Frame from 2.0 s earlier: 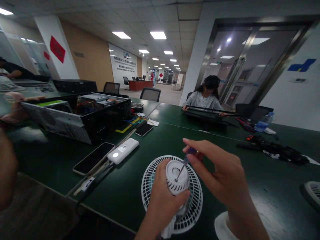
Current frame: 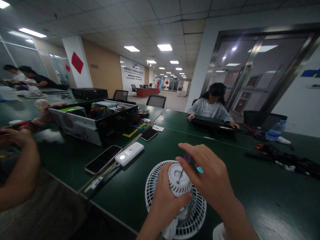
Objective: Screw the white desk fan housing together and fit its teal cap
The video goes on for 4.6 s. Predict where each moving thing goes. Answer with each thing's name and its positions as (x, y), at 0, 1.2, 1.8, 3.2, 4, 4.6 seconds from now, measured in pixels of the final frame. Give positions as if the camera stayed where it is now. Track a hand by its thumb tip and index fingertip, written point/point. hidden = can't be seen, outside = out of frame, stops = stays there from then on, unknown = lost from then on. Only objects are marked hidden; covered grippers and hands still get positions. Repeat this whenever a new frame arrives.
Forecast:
right hand: (182, 158)/(178, 147) (184, 160)/(179, 150) (185, 159)/(180, 152) (187, 159)/(178, 145) (186, 158)/(180, 149) (188, 158)/(182, 146)

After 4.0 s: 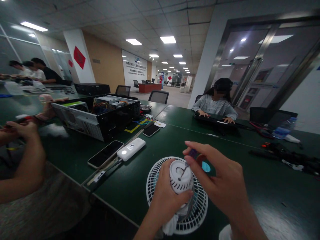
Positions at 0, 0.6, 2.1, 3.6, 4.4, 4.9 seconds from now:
right hand: (188, 156)/(182, 146) (191, 155)/(185, 143) (190, 156)/(182, 138) (189, 156)/(182, 147) stops

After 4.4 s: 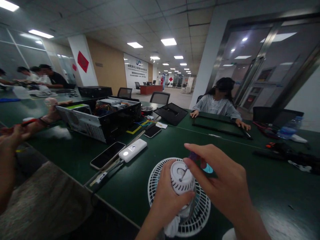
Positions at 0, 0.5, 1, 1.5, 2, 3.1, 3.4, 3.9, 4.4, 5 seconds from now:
right hand: (189, 158)/(183, 148) (188, 158)/(182, 147) (188, 156)/(183, 145) (191, 158)/(182, 143) (190, 158)/(183, 143) (195, 156)/(183, 139) (188, 153)/(185, 146) (188, 155)/(185, 145) (190, 155)/(184, 144) (187, 156)/(185, 150)

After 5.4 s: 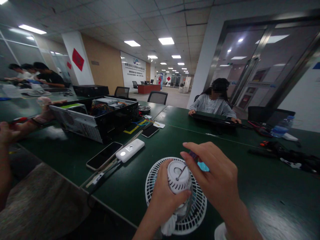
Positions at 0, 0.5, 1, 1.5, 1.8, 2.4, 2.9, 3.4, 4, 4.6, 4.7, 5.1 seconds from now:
small purple-handled screwdriver: (186, 164) (185, 163) (185, 165) (187, 165) (187, 167) (188, 164) (193, 166) (197, 165) (213, 146) (203, 156) (200, 155) (200, 155)
round teal fan cap: (203, 166) (203, 166) (203, 166) (203, 166) (203, 166) (203, 166) (203, 166) (203, 166) (203, 166) (203, 166) (207, 167) (205, 154)
right hand: (186, 153)/(183, 147) (189, 155)/(179, 141) (188, 158)/(176, 147) (186, 156)/(182, 150) (186, 157)/(182, 151) (190, 158)/(180, 141) (191, 150)/(188, 153) (197, 149)/(192, 150) (203, 138)/(207, 143) (203, 157)/(205, 156) (202, 160)/(205, 158) (199, 151)/(197, 149)

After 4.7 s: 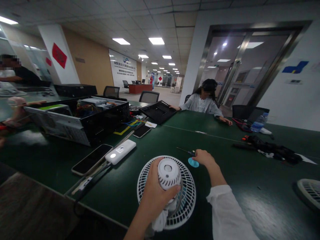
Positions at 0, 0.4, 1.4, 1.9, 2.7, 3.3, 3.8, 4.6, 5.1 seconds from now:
round teal fan cap: (194, 162) hidden (163, 169) (161, 167) (165, 168) (166, 167) (162, 167) (166, 167) (168, 168)
right hand: (192, 156)/(195, 154) (188, 148)/(186, 146) (169, 167)/(163, 168) (167, 163)/(166, 159) (165, 168)/(165, 167) (170, 169)/(164, 168) (168, 158)/(165, 156) (167, 165)/(164, 162) (171, 167)/(163, 165)

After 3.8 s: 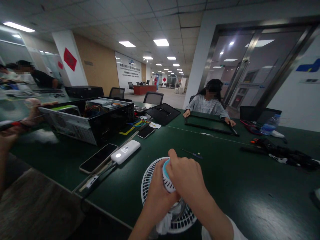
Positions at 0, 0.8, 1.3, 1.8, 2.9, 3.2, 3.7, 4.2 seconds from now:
right hand: (173, 159)/(170, 157) (172, 167)/(169, 164) (176, 169)/(168, 167) (170, 165)/(169, 163) (172, 166)/(168, 159) (173, 160)/(170, 158) (176, 170)/(169, 170) (172, 164)/(170, 161)

